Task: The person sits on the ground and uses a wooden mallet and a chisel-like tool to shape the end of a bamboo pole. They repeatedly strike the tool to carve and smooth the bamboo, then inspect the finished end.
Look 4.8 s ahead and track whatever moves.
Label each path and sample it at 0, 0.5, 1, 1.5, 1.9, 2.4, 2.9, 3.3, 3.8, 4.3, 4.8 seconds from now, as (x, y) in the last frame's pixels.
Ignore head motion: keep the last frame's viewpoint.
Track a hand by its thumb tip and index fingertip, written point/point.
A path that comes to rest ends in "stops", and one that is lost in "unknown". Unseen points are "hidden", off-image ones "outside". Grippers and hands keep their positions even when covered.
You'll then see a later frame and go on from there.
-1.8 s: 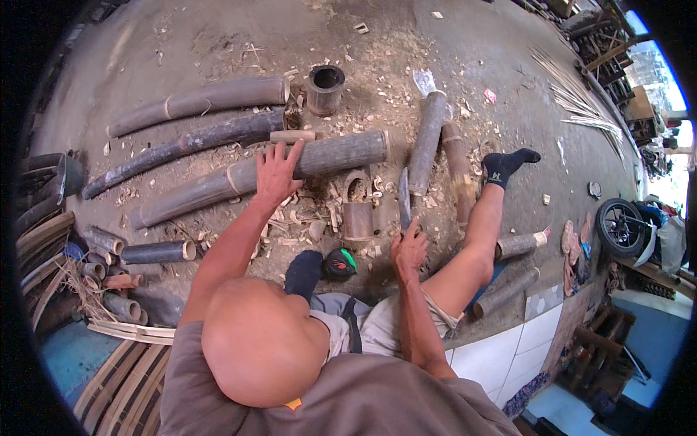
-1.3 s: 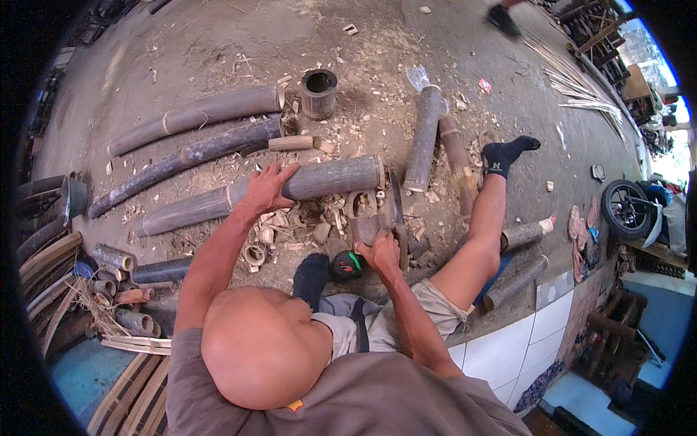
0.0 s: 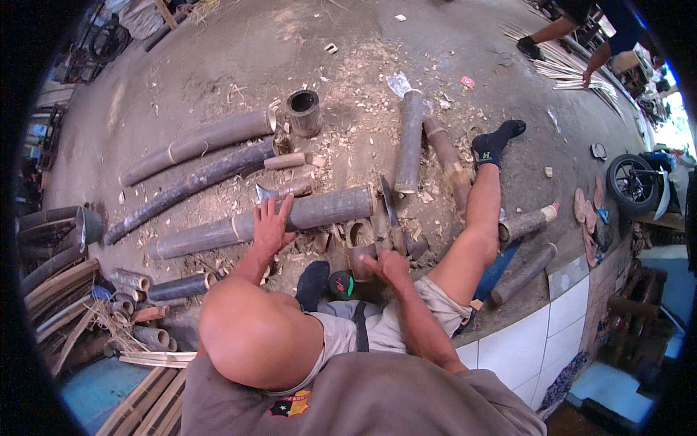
short grey bamboo tube: (409, 142) (410, 144) (403, 152) (283, 140) (211, 159) (179, 200) (139, 219) (71, 218) (243, 102) (335, 135) (333, 144)
curved chisel with dark brown handle: (286, 190) (286, 190) (286, 190) (286, 190) (296, 190) (311, 179) (298, 182) (315, 171) (397, 237) (389, 261) (378, 232)
left hand: (293, 237)/(289, 194) (263, 274)/(241, 243) (207, 228)/(195, 192) (243, 165)/(241, 120) (222, 204)/(220, 190) (216, 235)/(182, 226) (190, 250)/(160, 248) (117, 245)/(92, 235) (272, 80)/(247, 64) (367, 147)/(336, 119) (370, 163)/(333, 138)
right hand: (361, 257)/(382, 254) (399, 177)/(425, 171) (409, 178)/(404, 181) (381, 155)/(342, 164) (311, 189)/(314, 182) (320, 188)/(322, 185) (316, 181)/(318, 172) (337, 172)/(339, 166) (403, 223)/(388, 215) (389, 251)/(382, 244) (381, 232)/(384, 239)

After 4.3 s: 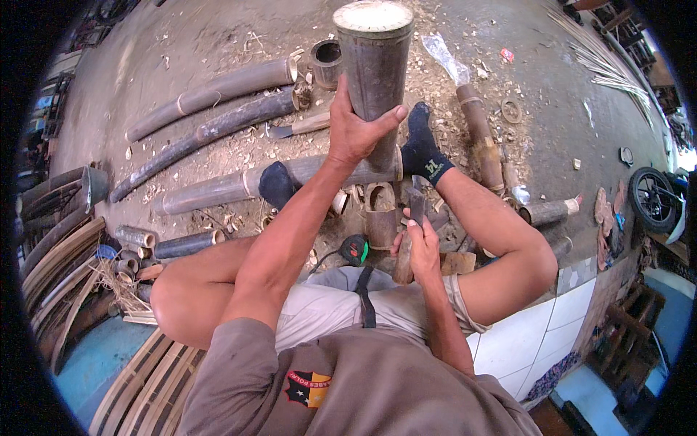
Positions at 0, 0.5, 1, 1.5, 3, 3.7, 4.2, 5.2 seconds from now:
short grey bamboo tube: (376, 93) (372, 103) (371, 104) (302, 108) (250, 147) stops
curved chisel with dark brown handle: (412, 234) (403, 201) (403, 212) (399, 234) (345, 129) stops
chisel with pale wooden handle: (301, 126) (301, 126) (301, 126) hidden (310, 128) (262, 66) (301, 38) (448, 173)
frayed brown bamboo mallet: (481, 136) (481, 136) (481, 136) (481, 136) (482, 141) (496, 108) (512, 153) (526, 217)
left hand: (405, 109)/(369, 73) (405, 126)/(364, 93) (398, 127)/(360, 96) (301, 84)/(272, 92) (321, 131)/(317, 117) (268, 50)/(256, 53) (308, 28)/(286, 34) (456, 186)/(451, 163)
right hand: (411, 222)/(404, 212) (404, 199)/(406, 207) (399, 207)/(404, 212) (394, 241)/(402, 243) (479, 178)/(485, 174) (494, 128)/(463, 135) (510, 193)/(490, 187) (482, 281)/(494, 257)

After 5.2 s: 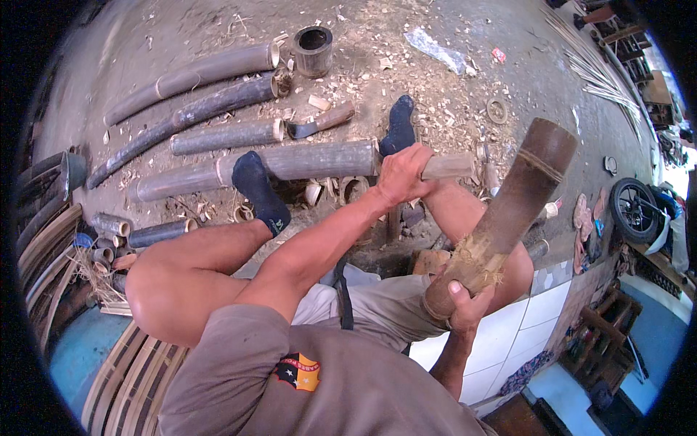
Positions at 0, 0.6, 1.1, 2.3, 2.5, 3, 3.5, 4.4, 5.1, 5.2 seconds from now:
chisel with pale wooden handle: (427, 167) (425, 161) (424, 157) (423, 155) (415, 154) (413, 156) (412, 158) (385, 88) (277, 27) (280, 23)
frayed brown bamboo mallet: (504, 218) (493, 211) (493, 200) (612, 261) (473, 203) (574, 210) (473, 256) (466, 179) (446, 173) (450, 175)
left hand: (434, 181)/(431, 157) (431, 174)/(428, 152) (431, 168)/(425, 151) (428, 168)/(421, 151) (420, 169)/(414, 154) (421, 169)/(412, 152) (420, 167)/(409, 153) (389, 89)/(373, 91) (290, 14)/(275, 16) (298, 16)/(281, 16)
right hand: (455, 280)/(469, 256) (446, 272)/(467, 244) (442, 248)/(472, 227) (575, 252)/(559, 231) (505, 238)/(496, 226) (555, 239)/(542, 221) (472, 300)/(460, 279) (461, 220)/(451, 210) (434, 215)/(440, 198) (436, 218)/(442, 201)

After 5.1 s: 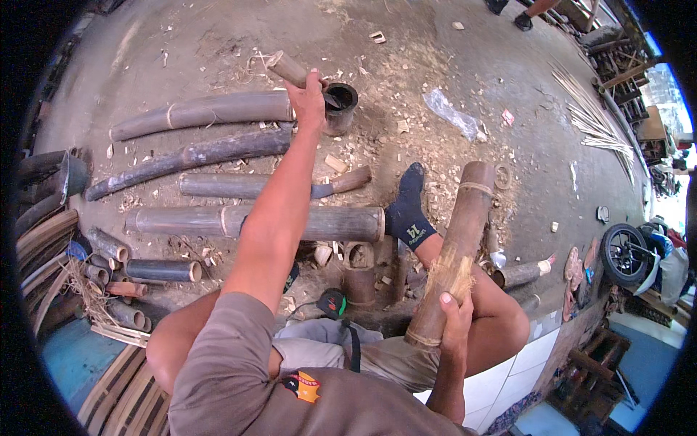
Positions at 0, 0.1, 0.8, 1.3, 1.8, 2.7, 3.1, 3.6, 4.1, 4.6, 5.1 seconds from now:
chisel with pale wooden handle: (303, 81) (307, 76) (294, 172) (295, 214) (294, 217) (327, 232) (322, 228) (314, 225) (326, 221) (315, 217) (441, 259)
frayed brown bamboo mallet: (455, 253) (458, 254) (440, 251) (407, 268) (403, 271) (269, 258) (254, 257) (255, 252) (264, 236) (291, 202) (512, 241)
left hand: (318, 70)/(301, 67) (326, 72)/(307, 68) (308, 155)/(307, 162) (308, 201)/(303, 203) (305, 204)/(301, 204) (340, 207)/(325, 193) (330, 205)/(318, 194) (328, 203)/(319, 195) (340, 210)/(333, 200) (334, 207)/(330, 198) (446, 256)/(440, 238)
right hand: (443, 296)/(448, 275) (444, 297)/(449, 277) (406, 307)/(421, 278) (386, 318)/(410, 282) (385, 317)/(410, 281) (320, 274)/(252, 222) (272, 271)/(226, 217) (281, 268)/(231, 218) (288, 254)/(248, 211) (354, 257)/(330, 180) (471, 308)/(522, 261)

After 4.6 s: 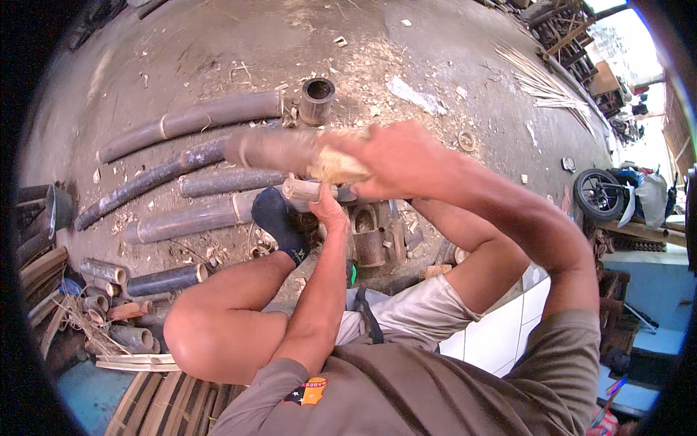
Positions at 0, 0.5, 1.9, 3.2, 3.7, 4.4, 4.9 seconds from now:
chisel with pale wooden handle: (314, 194) (433, 198) (429, 186) (411, 186) (415, 186) (410, 182) (408, 183)
frayed brown bamboo mallet: (310, 153) (486, 161) (496, 201) (498, 211) (467, 220) (503, 213) (504, 223)
left hand: (331, 181)/(324, 176) (437, 194)/(428, 182) (434, 195)/(429, 175) (420, 197)/(413, 182) (419, 197)/(413, 186) (417, 190)/(410, 177) (412, 190)/(405, 181)
right hand: (368, 189)/(339, 132) (471, 221)/(499, 178) (472, 247)/(473, 232) (476, 247)/(487, 230) (466, 239)/(467, 230) (489, 248)/(494, 238) (458, 237)/(456, 230)

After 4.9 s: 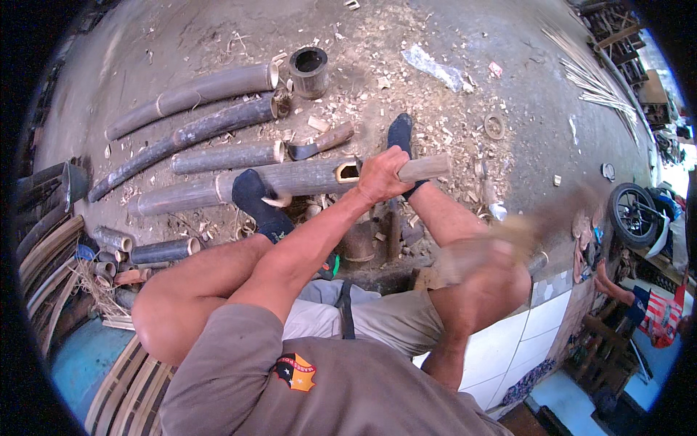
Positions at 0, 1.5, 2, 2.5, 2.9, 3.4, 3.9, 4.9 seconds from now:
chisel with pale wooden handle: (406, 170) (300, 161) (320, 175) (310, 182) (343, 165) (254, 60) (325, 45) (410, 172)
frayed brown bamboo mallet: (512, 238) (300, 120) (253, 161) (244, 173) (263, 122) (457, 148) (493, 183) (508, 201)
left hand: (410, 179)/(402, 168) (313, 152)/(309, 153) (326, 156)/(319, 149) (322, 164)/(314, 155) (346, 151)/(343, 146) (259, 46)/(259, 52) (344, 58)/(327, 50) (417, 181)/(407, 169)
right hand: (451, 246)/(455, 235) (351, 211)/(349, 121) (304, 187)/(238, 135) (283, 190)/(234, 149) (320, 167)/(286, 99) (442, 199)/(477, 159) (451, 235)/(470, 212) (477, 237)/(501, 229)

